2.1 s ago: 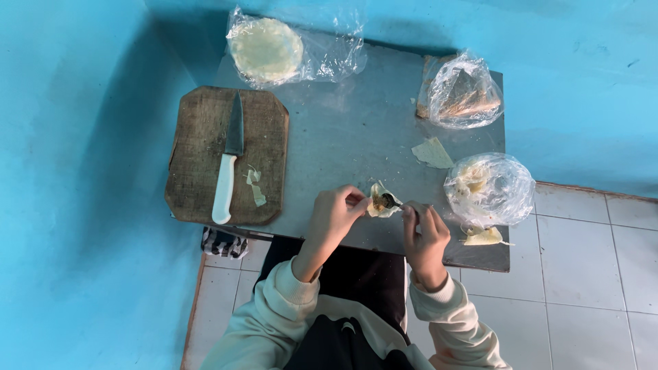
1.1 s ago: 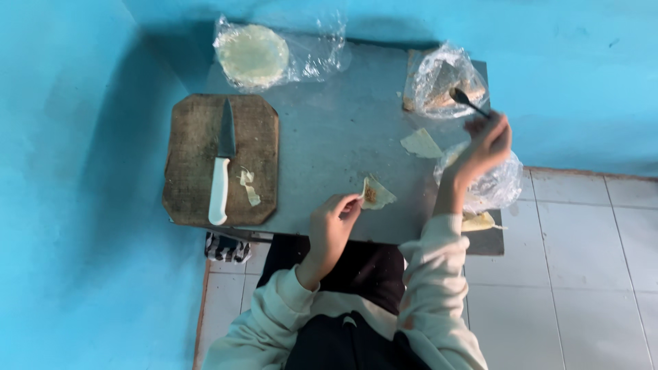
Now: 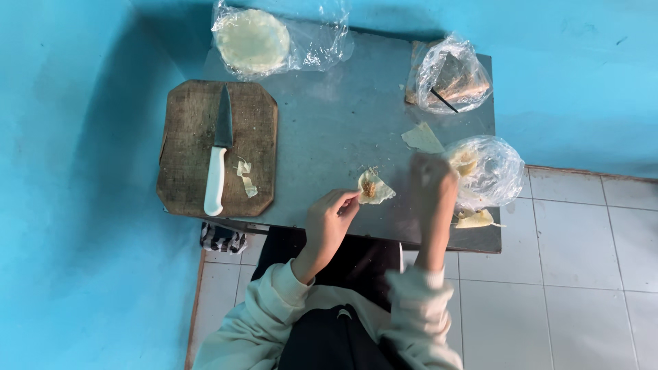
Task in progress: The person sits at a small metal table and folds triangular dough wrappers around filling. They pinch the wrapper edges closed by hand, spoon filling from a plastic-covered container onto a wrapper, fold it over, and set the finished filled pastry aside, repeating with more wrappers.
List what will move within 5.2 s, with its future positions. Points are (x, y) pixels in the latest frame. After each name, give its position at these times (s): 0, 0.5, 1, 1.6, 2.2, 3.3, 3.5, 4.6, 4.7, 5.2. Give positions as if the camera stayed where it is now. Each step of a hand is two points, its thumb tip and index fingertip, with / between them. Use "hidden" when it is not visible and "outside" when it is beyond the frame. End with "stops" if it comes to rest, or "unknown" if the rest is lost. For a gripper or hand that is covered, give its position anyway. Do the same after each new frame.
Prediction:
right hand: (415, 162)/(419, 157) (386, 196)/(394, 191) (378, 197)/(389, 181) (381, 202)/(381, 186) (374, 214)/(376, 190) (376, 194)/(377, 184) (379, 198)/(377, 188) (377, 193)/(374, 182) (378, 190)/(375, 180) (377, 192)/(379, 185)

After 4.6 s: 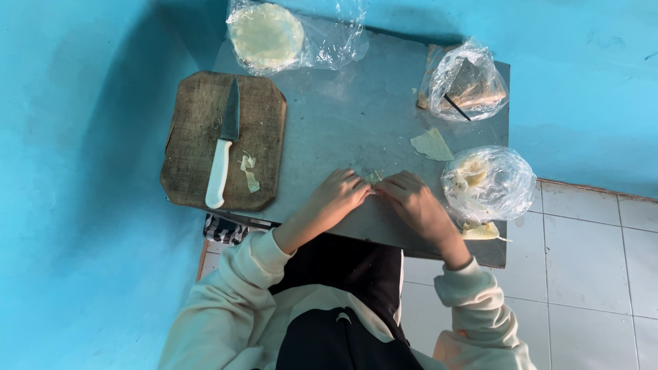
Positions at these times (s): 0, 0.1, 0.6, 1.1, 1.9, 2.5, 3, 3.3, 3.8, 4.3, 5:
left hand: (367, 193)/(367, 188) (365, 191)/(369, 185) (365, 196)/(369, 186) (368, 193)/(364, 188) (372, 188)/(367, 183) (370, 187)/(366, 182) (371, 186)/(369, 179) stops

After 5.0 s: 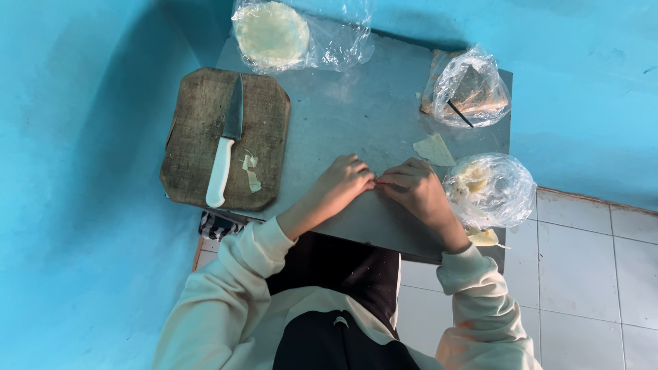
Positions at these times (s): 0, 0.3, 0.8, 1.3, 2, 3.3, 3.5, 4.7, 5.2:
dough wrapper with brown filling: (377, 183) (374, 183) (374, 179) (371, 176) (373, 175) (373, 164) (377, 164) (380, 171) (382, 176)
left hand: (374, 187)/(371, 178) (371, 185)/(367, 179) (373, 182)/(367, 179) (370, 182)/(371, 170) (371, 175)/(368, 174) (369, 168)/(377, 152) (368, 165)/(380, 141) (374, 177)/(375, 166) (376, 181)/(377, 169)
right hand: (384, 190)/(384, 180) (385, 187)/(381, 178) (383, 183)/(380, 173) (381, 185)/(379, 175) (387, 186)/(381, 173) (383, 179)/(383, 159) (387, 178)/(387, 154) (387, 187)/(390, 164) (385, 189)/(388, 166)

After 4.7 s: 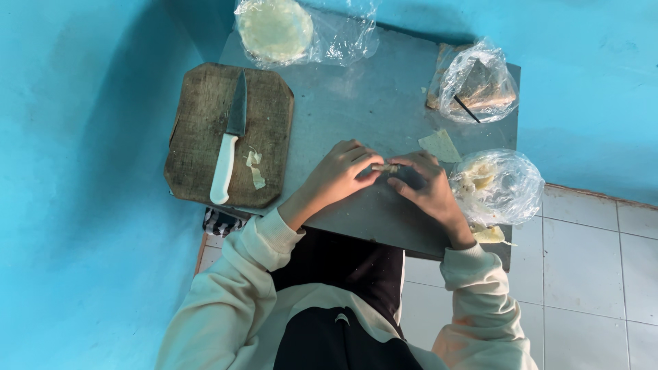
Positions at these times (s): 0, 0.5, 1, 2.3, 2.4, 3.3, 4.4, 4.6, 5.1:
left hand: (379, 173)/(379, 162) (380, 177)/(382, 166) (380, 176)/(385, 162) (374, 188)/(385, 177) (372, 191)/(384, 178) (373, 207)/(384, 196) (373, 198)/(383, 192) (370, 195)/(382, 189) (371, 179)/(382, 175)
right hand: (391, 184)/(395, 160) (390, 185)/(393, 163) (389, 185)/(392, 158) (402, 212)/(393, 207) (400, 201)/(391, 196) (391, 215)/(387, 209) (440, 275)/(437, 263) (465, 200)/(463, 188) (423, 154)/(432, 133)

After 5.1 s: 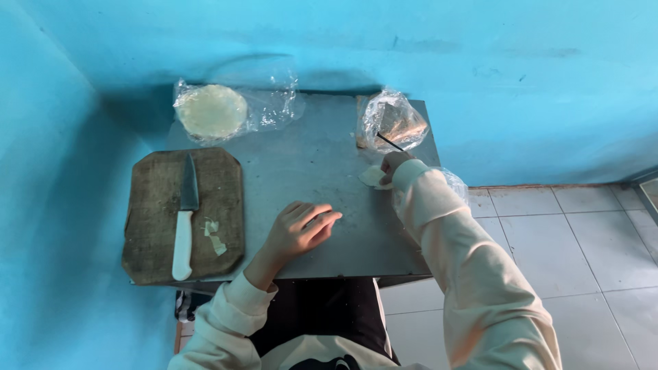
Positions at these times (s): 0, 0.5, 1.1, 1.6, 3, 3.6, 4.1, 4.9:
pale triangular dough wrapper: (374, 177) (344, 188) (339, 207) (337, 220) (355, 204) (354, 221) (349, 222) (362, 237)
left hand: (329, 220)/(337, 214) (344, 214)/(342, 190) (328, 208)/(334, 195) (327, 206)/(337, 205) (339, 217)/(322, 196) (329, 229)/(350, 224) (344, 243)/(347, 225) (341, 233)/(353, 228)
right hand: (373, 186)/(375, 167) (351, 207)/(354, 190) (360, 197)/(358, 182) (344, 215)/(352, 204) (365, 210)/(368, 202) (373, 237)/(381, 217) (366, 242)/(367, 226) (382, 228)/(375, 225)

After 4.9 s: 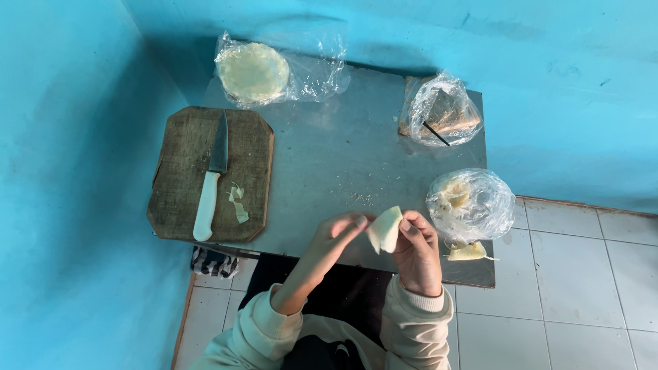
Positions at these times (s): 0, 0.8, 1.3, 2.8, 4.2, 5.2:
left hand: (364, 221)/(377, 218) (358, 229)/(369, 223) (366, 238)/(371, 229) (365, 237)/(368, 222) (367, 241)/(362, 230) (366, 251)/(366, 239)
right hand: (408, 223)/(401, 218) (404, 218)/(406, 213) (385, 221)/(386, 214) (387, 237)/(377, 228) (382, 245)/(383, 235) (378, 252)/(384, 245)

